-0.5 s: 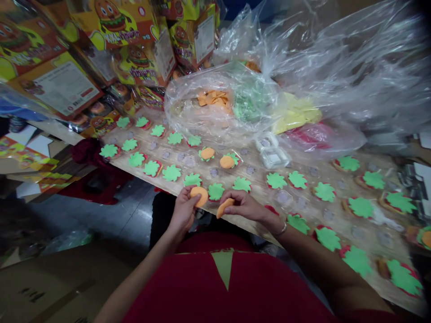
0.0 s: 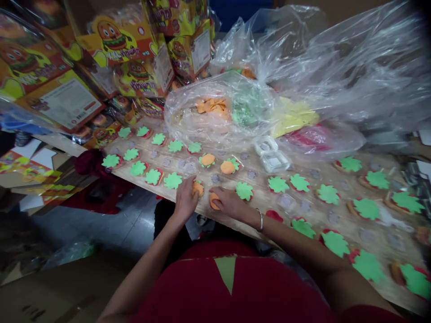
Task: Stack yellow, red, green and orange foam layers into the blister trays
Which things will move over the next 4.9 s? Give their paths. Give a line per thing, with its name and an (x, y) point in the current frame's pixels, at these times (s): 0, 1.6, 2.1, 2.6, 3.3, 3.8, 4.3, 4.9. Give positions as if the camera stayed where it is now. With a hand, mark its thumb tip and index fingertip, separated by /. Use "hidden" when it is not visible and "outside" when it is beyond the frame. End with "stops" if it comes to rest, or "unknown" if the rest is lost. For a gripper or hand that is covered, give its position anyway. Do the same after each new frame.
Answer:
bunch of orange foam discs: hidden (207, 111) (212, 121) (219, 135) (225, 171) (211, 197) (193, 203) (194, 203)
orange foam disc: hidden hidden hidden hidden hidden (228, 168) (213, 177) (212, 174)
left hand: (197, 192)/(197, 177) (198, 196)/(199, 189) (197, 196)/(198, 189) (209, 140)/(212, 136) (224, 156)/(228, 154) (207, 186)/(211, 186) (189, 195)/(194, 191) (188, 194)/(194, 192)

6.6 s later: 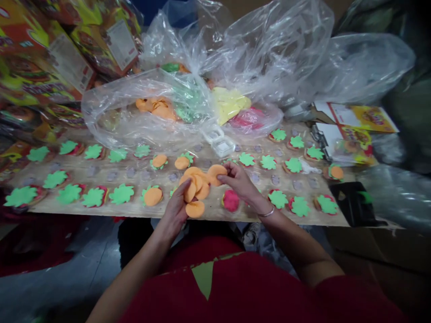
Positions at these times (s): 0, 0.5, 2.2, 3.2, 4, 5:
bunch of orange foam discs: (195, 188) (197, 193) (205, 192) (212, 191) (232, 193) (234, 201)
orange foam disc: (217, 175) (230, 159) (230, 164) stops
orange foam disc: hidden hidden hidden hidden (237, 175) (246, 197)
left hand: (192, 183)/(194, 181) (193, 186)/(195, 183) (205, 182)/(209, 177) (214, 183)/(217, 177) (235, 193)/(235, 175) (238, 194)/(238, 181)
right hand: (219, 176)/(224, 172) (231, 161)/(229, 157) (249, 164)/(246, 165) (276, 160)/(271, 160) (246, 173)/(244, 175) (256, 200)/(261, 201)

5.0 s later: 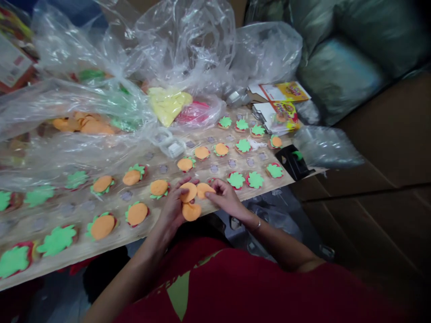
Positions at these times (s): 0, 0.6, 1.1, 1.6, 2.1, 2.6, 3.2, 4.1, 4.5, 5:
orange foam disc: (205, 190) (217, 188) stops
orange foam disc: hidden hidden (237, 180) (251, 180) (256, 179) stops
orange foam disc: hidden hidden (194, 191) (201, 191) (234, 185) (276, 166) (276, 166) (277, 164) (278, 165) (286, 163)
left hand: (190, 192)/(190, 179) (195, 188)/(195, 177) (196, 188)/(195, 177) (195, 180)/(203, 177) (209, 180)/(219, 180) (212, 180)/(216, 179) (194, 185)/(196, 179) (210, 192)/(208, 186) (211, 194)/(207, 187) (209, 193)/(204, 187)
right hand: (209, 191)/(215, 191) (233, 184)/(229, 176) (242, 179)/(238, 176) (251, 186)/(248, 181) (237, 184)/(238, 181) (277, 168)/(276, 161) (272, 169)/(277, 165) (278, 166)/(279, 164) (279, 166)/(278, 166) (295, 162)/(291, 161)

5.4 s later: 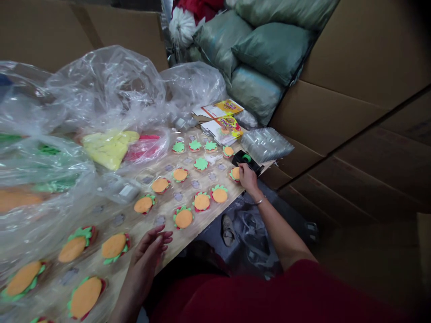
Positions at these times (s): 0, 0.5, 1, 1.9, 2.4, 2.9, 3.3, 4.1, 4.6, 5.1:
orange foam disc: (220, 195) (218, 196) (218, 200) hidden hidden hidden (209, 193) stops
bunch of orange foam discs: hidden hidden hidden (3, 214) (20, 210) outside outside (134, 212) (145, 224) (145, 220)
left hand: (164, 235)/(164, 228) (157, 239)/(159, 230) (145, 249)/(150, 240) (8, 198)/(9, 200) (33, 206)/(19, 209) (5, 211)/outside outside (131, 203)/(141, 200) (144, 216)/(148, 215) (144, 212)/(150, 208)
right hand: (240, 169)/(238, 166) (219, 193)/(218, 190) (218, 196)/(220, 195) (207, 200)/(202, 199) (187, 198)/(187, 196) (10, 213)/(11, 219) (17, 226)/(18, 221) (138, 210)/(132, 197) (145, 225)/(146, 216) (197, 171)/(196, 169)

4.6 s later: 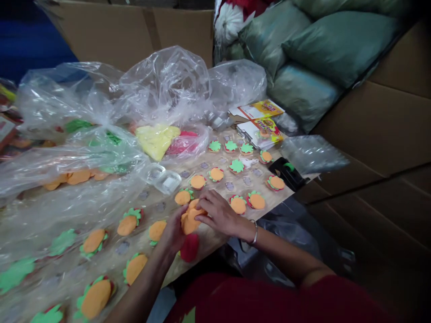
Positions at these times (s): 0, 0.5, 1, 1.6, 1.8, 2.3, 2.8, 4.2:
bunch of orange foam discs: (192, 217) (190, 213) (195, 213) (197, 220) (195, 221) (195, 216) (197, 208) (186, 205)
orange foam disc: hidden hidden hidden (240, 158) (249, 147) (242, 149) (246, 151) (246, 151)
left hand: (190, 210)/(193, 209) (190, 205)/(194, 203) (196, 206)/(195, 204) (201, 214)/(198, 210) (199, 215)/(195, 211) (196, 217)/(196, 206) (194, 202)/(195, 198) (189, 208)/(182, 198)
right hand: (195, 219)/(195, 210) (238, 173)/(237, 171) (238, 166)/(235, 161) (240, 160)/(238, 159) (250, 146)/(248, 144) (245, 147)/(241, 144) (201, 213)/(196, 202) (196, 189)/(195, 184)

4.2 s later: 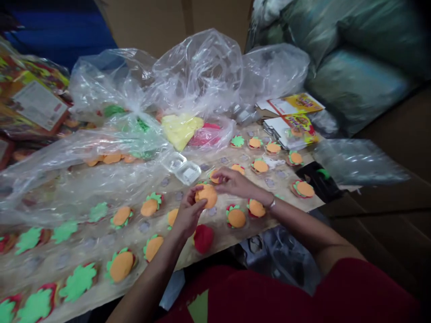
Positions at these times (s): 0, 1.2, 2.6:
bunch of orange foam discs: (206, 196) (187, 206) hidden
orange foam disc: (215, 177) (231, 145) hidden
left hand: (209, 200)/(203, 189) (189, 211)/(183, 198) outside
right hand: (218, 182)/(216, 177) (216, 162)/(216, 162) (70, 303)/(62, 305)

